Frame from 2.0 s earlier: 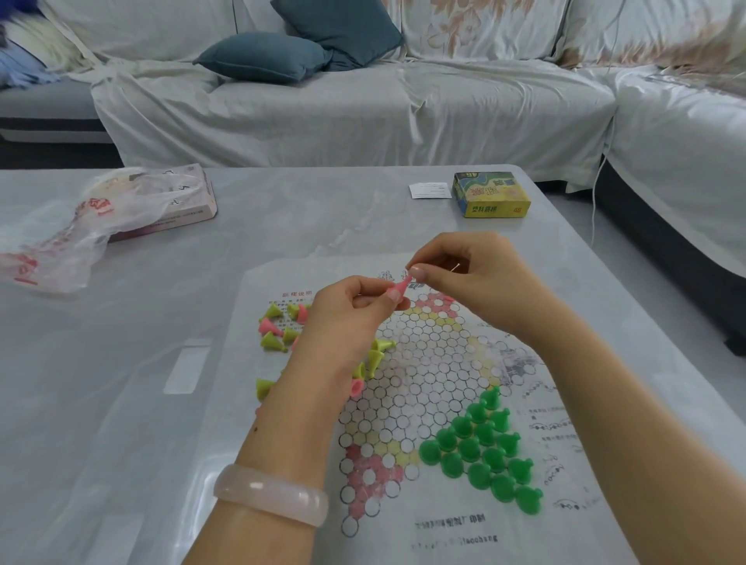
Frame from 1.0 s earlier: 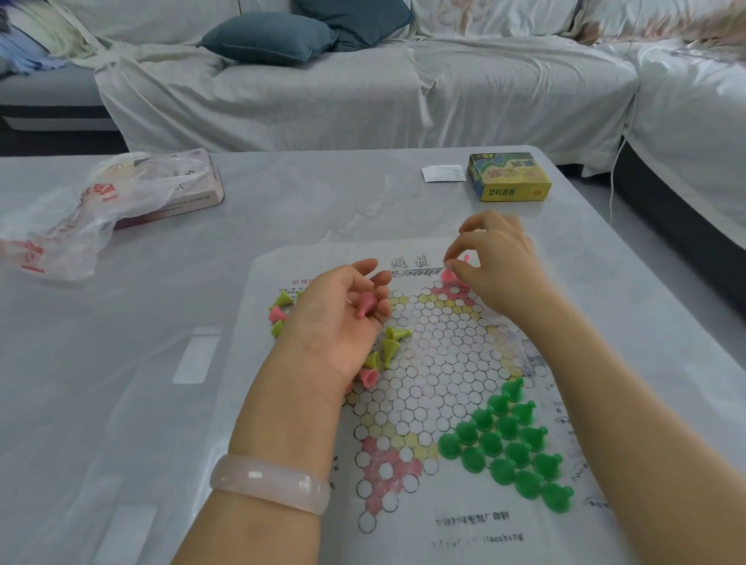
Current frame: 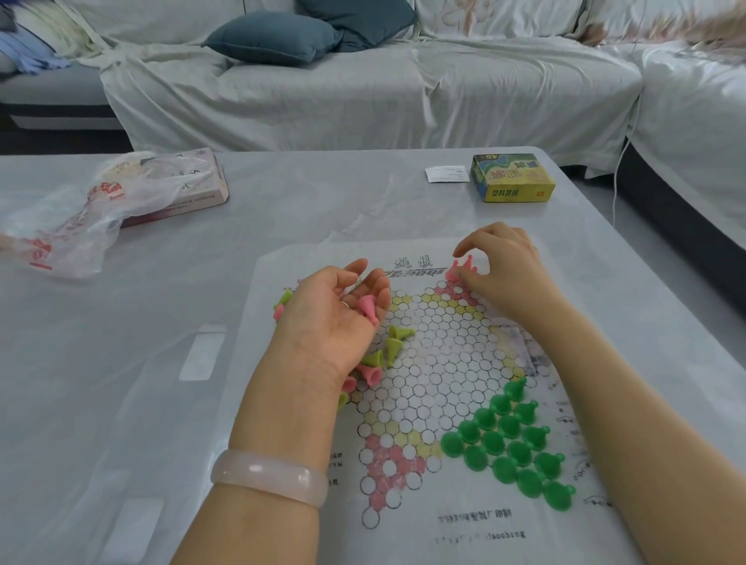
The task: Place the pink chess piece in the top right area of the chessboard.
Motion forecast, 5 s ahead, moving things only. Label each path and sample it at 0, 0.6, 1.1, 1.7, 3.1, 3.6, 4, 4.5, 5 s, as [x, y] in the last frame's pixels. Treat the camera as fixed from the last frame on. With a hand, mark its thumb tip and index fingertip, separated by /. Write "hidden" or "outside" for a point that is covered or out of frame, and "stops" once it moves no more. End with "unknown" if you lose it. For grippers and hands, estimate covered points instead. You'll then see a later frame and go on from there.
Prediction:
pink cone chess piece: [368, 308] [373, 294] [473, 207] [513, 229] [480, 293] stops
pink cone chess piece: hidden hidden hidden hidden [332, 264] [410, 285] [414, 293] [456, 275] [459, 286]
pink cone chess piece: hidden hidden hidden hidden hidden [404, 310] [402, 316] [382, 299] [386, 293]
left hand: [364, 283]/[376, 262] [341, 249]/[375, 243] [337, 280]/[343, 259] [296, 287]/[319, 281] [333, 258]/[330, 242] [416, 287]/[410, 270] [414, 287]/[389, 273] [380, 273]/[382, 274] [384, 275]/[384, 275]
right hand: [455, 263]/[453, 251] [376, 294]/[355, 285] [466, 205]/[461, 202] [504, 224]/[502, 224] [477, 288]/[478, 287] [466, 228]/[450, 232] [406, 282]/[404, 283] [458, 264]/[457, 260] [461, 273]/[460, 270]

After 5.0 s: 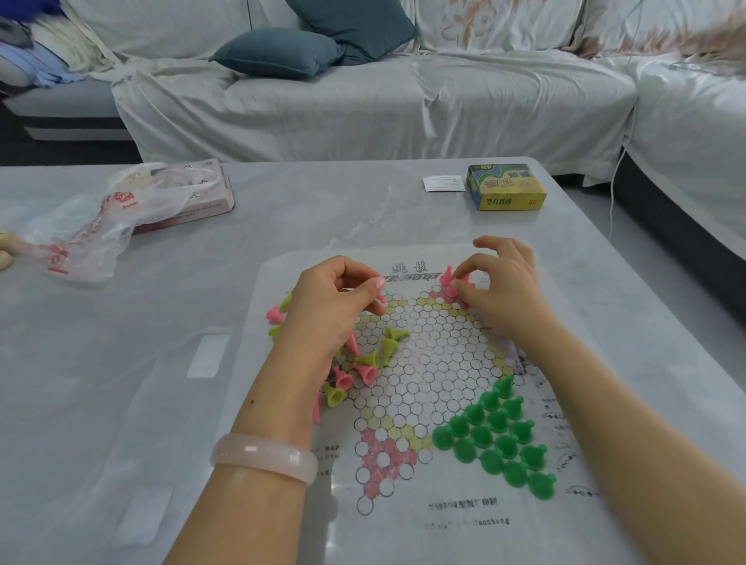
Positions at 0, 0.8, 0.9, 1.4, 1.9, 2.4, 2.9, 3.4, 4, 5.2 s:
pink cone chess piece: [381, 296] [386, 283] [388, 278] [411, 266] [452, 263] [435, 284] stops
pink cone chess piece: [352, 344] [352, 344] [352, 344] [352, 344] hidden hidden hidden hidden hidden [376, 287]
left hand: [380, 279]/[380, 279] [379, 278]/[385, 272] [380, 270]/[385, 270] [365, 301]/[363, 303] [364, 324]/[356, 327] [366, 308]/[363, 313] [369, 306]/[366, 310] [373, 307]/[370, 314] [374, 308]/[369, 313] [383, 265]/[356, 282]
right hand: [454, 278]/[453, 275] [428, 254]/[414, 243] [402, 272]/[386, 259] [405, 262]/[411, 261] [463, 252]/[460, 250] [439, 271]/[436, 268] [435, 278]/[438, 273] [439, 277]/[437, 273] [444, 272]/[439, 266] [397, 267]/[381, 263]

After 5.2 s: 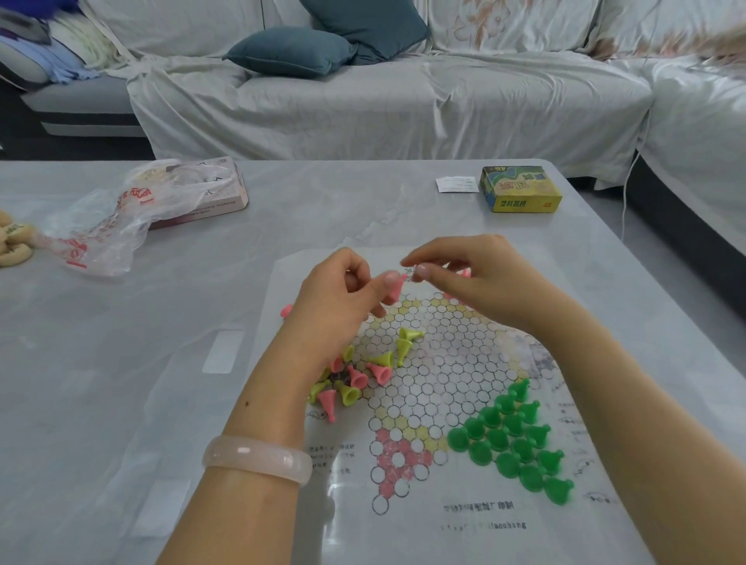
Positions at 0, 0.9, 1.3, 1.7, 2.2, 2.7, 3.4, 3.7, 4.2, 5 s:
pink cone chess piece: [394, 287] [478, 235] [505, 310] [494, 309] [490, 310] stops
pink cone chess piece: [380, 374] [383, 373] [377, 368] [385, 350] [387, 351] [385, 285] [405, 277] [478, 251] [470, 297] [470, 299]
pink cone chess piece: [358, 377] hidden hidden hidden hidden [387, 309] [407, 307] [382, 299] [379, 292] [374, 295]
left hand: [401, 265]/[374, 282] [391, 374]/[384, 358] [372, 360]/[374, 361] [385, 341]/[389, 339] [389, 342]/[392, 339] [390, 303]/[398, 287] [405, 300]/[421, 268] [384, 300]/[390, 278] [384, 288]/[384, 281] [382, 282]/[380, 286]
right hand: [414, 267]/[398, 263] [487, 219]/[477, 224] [507, 300]/[503, 303] [496, 297]/[490, 301] [491, 299]/[484, 298] [492, 252]/[481, 265] [417, 264]/[409, 274] [492, 239]/[476, 234] [474, 278]/[467, 276] [475, 282]/[469, 280]

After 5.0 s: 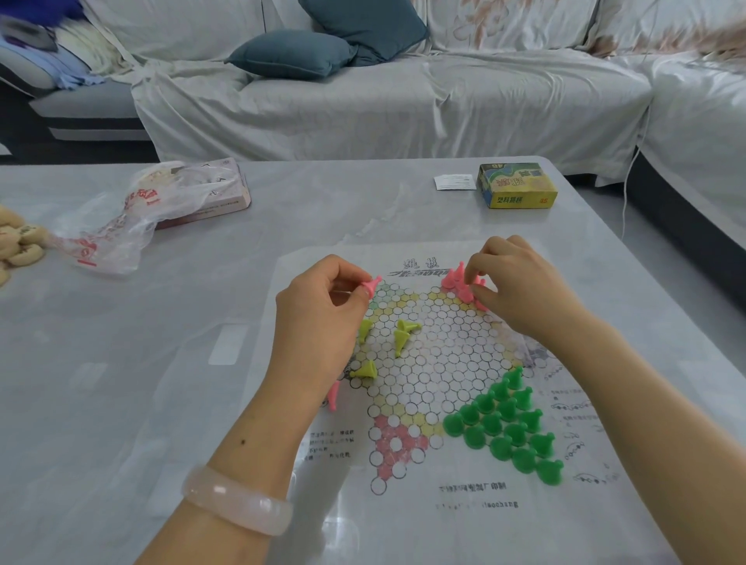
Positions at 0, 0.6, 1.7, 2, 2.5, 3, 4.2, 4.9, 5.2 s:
pink cone chess piece: [371, 287] [373, 287] [379, 286] [419, 255] [458, 271] [451, 287] stops
pink cone chess piece: hidden hidden hidden [334, 353] hidden hidden [332, 315] [369, 305] [424, 256]
left hand: [378, 274]/[376, 278] [379, 275]/[381, 278] [376, 283]/[377, 280] [345, 330]/[338, 321] [319, 332]/[333, 329] [316, 332]/[337, 332] [332, 314]/[350, 310] [381, 310]/[361, 291] [337, 341]/[341, 325]
right hand: [470, 275]/[464, 274] [470, 280]/[462, 276] [383, 268]/[378, 272] [430, 243]/[422, 244] [474, 253]/[459, 250] [456, 266]/[450, 266] [447, 266]/[443, 263] [375, 291]/[367, 290] [428, 246]/[427, 244]

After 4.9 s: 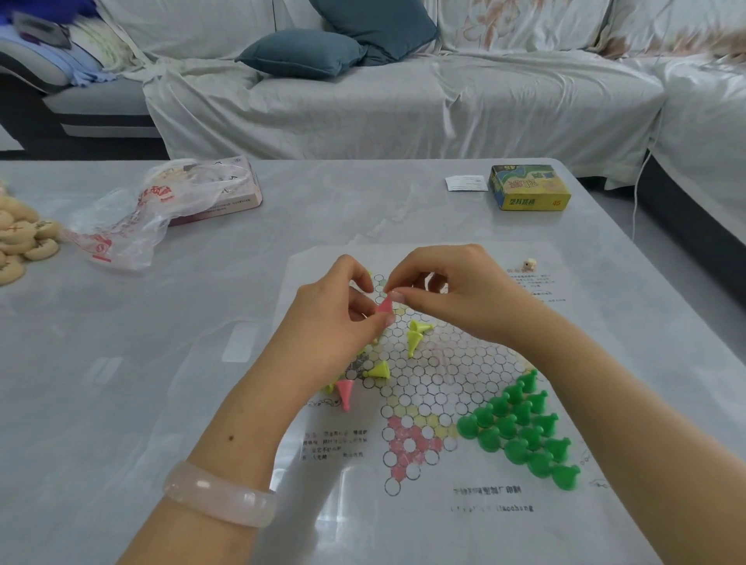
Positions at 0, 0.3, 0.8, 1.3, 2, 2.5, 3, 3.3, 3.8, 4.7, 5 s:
pink cone chess piece: [386, 305] [439, 258] [448, 285] stops
pink cone chess piece: hidden [340, 339] hidden hidden [377, 292] [466, 233] [535, 305] [513, 314] [503, 318] hidden hidden
pink cone chess piece: hidden hidden hidden hidden hidden [327, 312] [331, 294] [336, 298] [345, 306] [422, 322] [445, 306]
left hand: [397, 311]/[377, 291] [350, 340]/[355, 325] [346, 305]/[351, 308] [347, 298]/[350, 312] [372, 275]/[382, 293] [318, 306]/[322, 285] [333, 289]/[342, 279] [348, 288]/[354, 300] [336, 286]/[350, 307] [417, 312]/[431, 329] [357, 302]/[363, 314]
right hand: [391, 291]/[383, 290] [443, 247]/[442, 246] [446, 273]/[448, 268] [444, 279]/[449, 272] [377, 290]/[374, 283] [468, 228]/[468, 221] [528, 298]/[533, 296] [513, 305]/[511, 304] [503, 310]/[504, 308] [420, 323]/[413, 308] [439, 304]/[437, 297]

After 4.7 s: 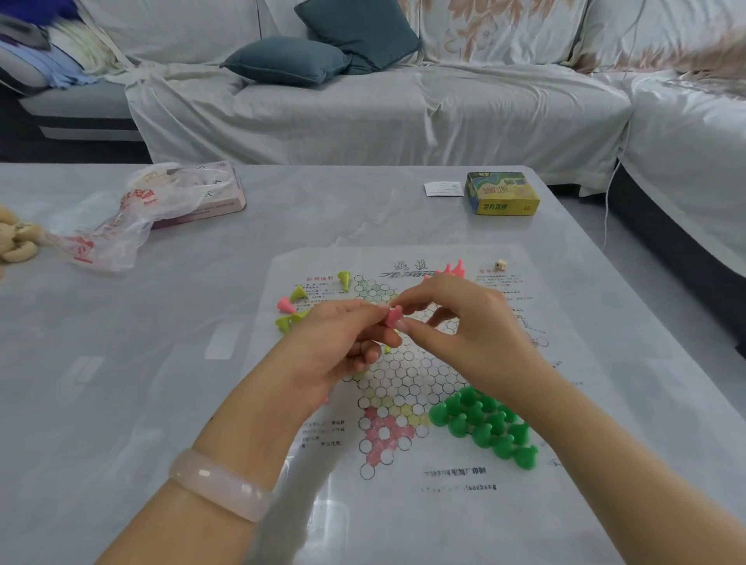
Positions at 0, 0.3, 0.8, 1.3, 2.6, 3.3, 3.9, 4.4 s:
pink cone chess piece: [394, 316] [415, 301] [483, 287] [470, 299] [457, 307] [457, 307] [457, 307] hidden
pink cone chess piece: [324, 385] [324, 385] [325, 384] [343, 342] [342, 341] [364, 313] [441, 289] [442, 302]
pink cone chess piece: [290, 372] [290, 372] [290, 372] [290, 372] [290, 372] [290, 372] [293, 368] [295, 351]
left hand: [391, 308]/[403, 323] [335, 299]/[340, 310] [339, 391]/[345, 372] [356, 348]/[364, 330] [352, 347]/[349, 344] [325, 324]/[316, 313] [300, 362]/[296, 366] [303, 338]/[307, 335]
right hand: [392, 317]/[386, 303] [410, 300]/[408, 293] [484, 285]/[481, 279] [473, 295]/[471, 291] [470, 277]/[469, 276] [369, 300]/[359, 302] [449, 273]/[449, 272] [442, 288]/[441, 282]

